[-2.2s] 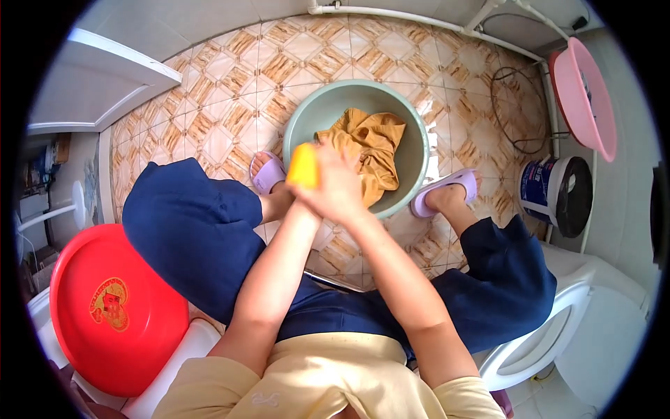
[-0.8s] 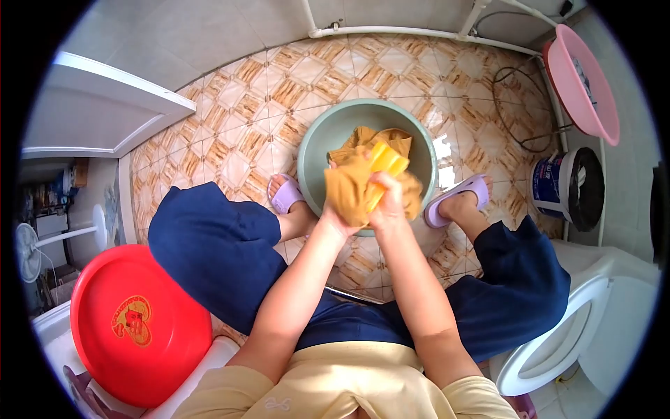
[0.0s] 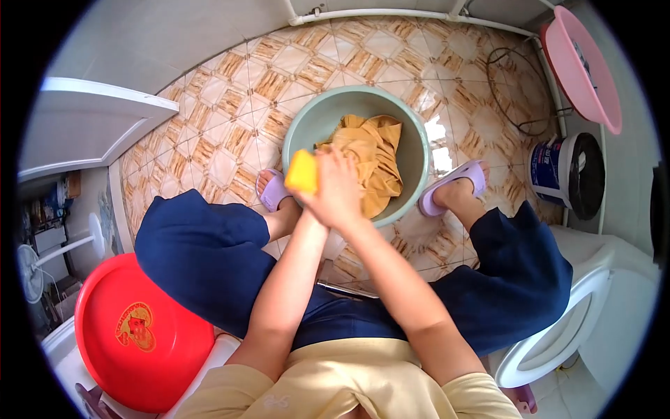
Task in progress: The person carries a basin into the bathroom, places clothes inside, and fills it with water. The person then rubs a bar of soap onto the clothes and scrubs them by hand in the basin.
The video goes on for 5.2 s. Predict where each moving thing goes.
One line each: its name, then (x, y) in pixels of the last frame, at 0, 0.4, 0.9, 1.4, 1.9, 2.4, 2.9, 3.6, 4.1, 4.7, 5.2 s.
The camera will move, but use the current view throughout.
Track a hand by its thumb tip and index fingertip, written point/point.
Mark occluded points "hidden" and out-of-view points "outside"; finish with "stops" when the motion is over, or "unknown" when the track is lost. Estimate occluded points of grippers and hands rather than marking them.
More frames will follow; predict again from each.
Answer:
yellow bar of soap: (301, 172) (397, 147) (304, 160) (314, 175) (403, 161) (445, 133) (288, 182) (313, 175) (317, 167) (332, 157) (416, 161)
mustard-yellow shorts: (366, 160) (348, 167) (343, 157) (351, 160) (326, 179) (369, 162) (350, 164) (341, 162) (339, 169) (325, 172) (351, 163)
left hand: (325, 165)/(343, 156) (314, 165)/(321, 164) (300, 157)/(322, 155) (301, 154)/(329, 140) (301, 158)/(328, 143) (329, 171)/(349, 174) (329, 164)/(323, 139) (355, 168)/(343, 137) (355, 169)/(342, 137) (347, 169)/(345, 139) (375, 182)/(370, 146)
right hand: (307, 172)/(331, 153) (381, 153)/(400, 156) (306, 176)/(318, 165) (318, 182)/(344, 149) (386, 159)/(388, 163) (417, 146)/(412, 122) (293, 196)/(315, 162) (306, 183)/(344, 140) (306, 182)/(342, 142) (320, 176)/(348, 150) (399, 156)/(380, 147)

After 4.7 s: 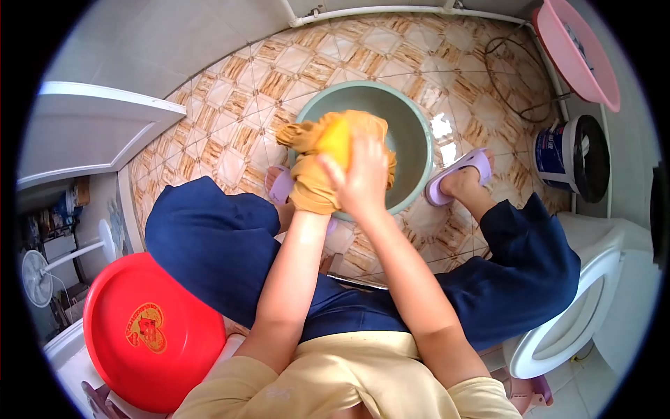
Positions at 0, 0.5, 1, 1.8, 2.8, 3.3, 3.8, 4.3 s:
yellow bar of soap: (335, 142) (419, 147) (453, 132) (339, 146) (430, 129) (477, 124) (277, 205) (354, 143)
mustard-yellow shorts: (330, 159) (355, 150) (355, 157) (356, 171) (349, 152) (397, 142) (352, 147) (353, 161)
left hand: (350, 154)/(347, 127) (378, 166)/(371, 131) unknown
right hand: (324, 161)/(351, 136) (401, 141)/(382, 135) (436, 135)/(435, 129) (323, 164)/(353, 136) (421, 130)/(396, 124) (443, 134)/(438, 110) (294, 212)/(289, 185) (348, 143)/(384, 133)

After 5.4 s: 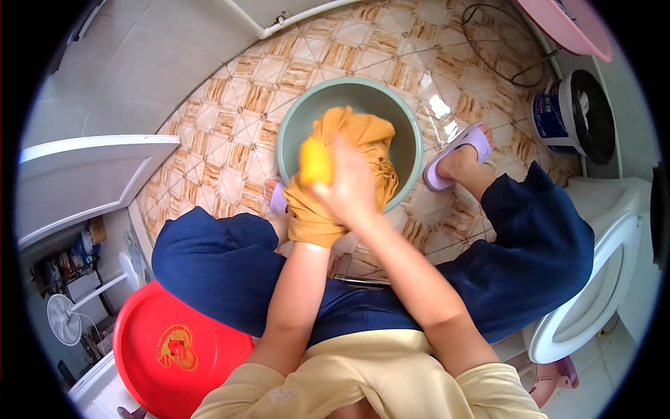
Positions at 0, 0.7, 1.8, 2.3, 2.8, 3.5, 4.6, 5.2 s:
yellow bar of soap: (315, 163) (358, 132) (319, 150) (350, 131) (440, 120) hidden hidden hidden
mustard-yellow shorts: (340, 173) (325, 183) (312, 176) (305, 181) (334, 169) (324, 160) stops
left hand: (352, 180)/(346, 159) (352, 179)/(332, 140) (295, 138)/(323, 109) (291, 126)/(346, 100) (371, 152)/(362, 115) (352, 137)/(343, 110) (346, 131)/(345, 111) (344, 132)/(329, 108)
right hand: (318, 172)/(338, 144) (343, 142)/(356, 136) (335, 156)/(325, 118) (328, 145)/(367, 113) (424, 106)/(420, 115) unknown

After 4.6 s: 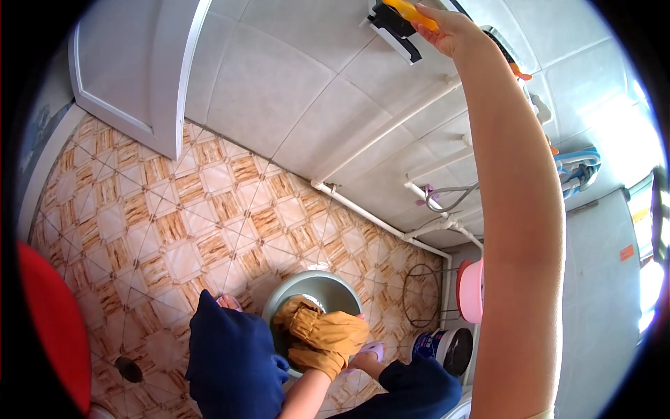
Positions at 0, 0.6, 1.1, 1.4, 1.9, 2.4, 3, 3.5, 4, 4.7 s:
mustard-yellow shorts: (322, 335) (324, 333) (323, 337) (335, 329) (318, 324) (302, 321) (317, 328) (301, 323) (329, 333) (339, 343)
left hand: (361, 332)/(360, 317) (355, 330)/(356, 310) (351, 327)/(345, 309) (312, 335)/(307, 332) (323, 326)/(321, 309) (303, 312)/(288, 314) (303, 340)/(296, 334) (305, 350)/(291, 328) (332, 314)/(327, 319) (325, 352)/(334, 352)
right hand: (419, 6)/(415, 9) (383, 264)/(378, 210) (338, 336)/(335, 327) (366, 319)/(363, 310) (333, 316)/(335, 316) (311, 300)/(311, 306) (343, 328)/(349, 329) (316, 309)/(323, 307) (336, 333)/(340, 323) (338, 349)/(333, 353)

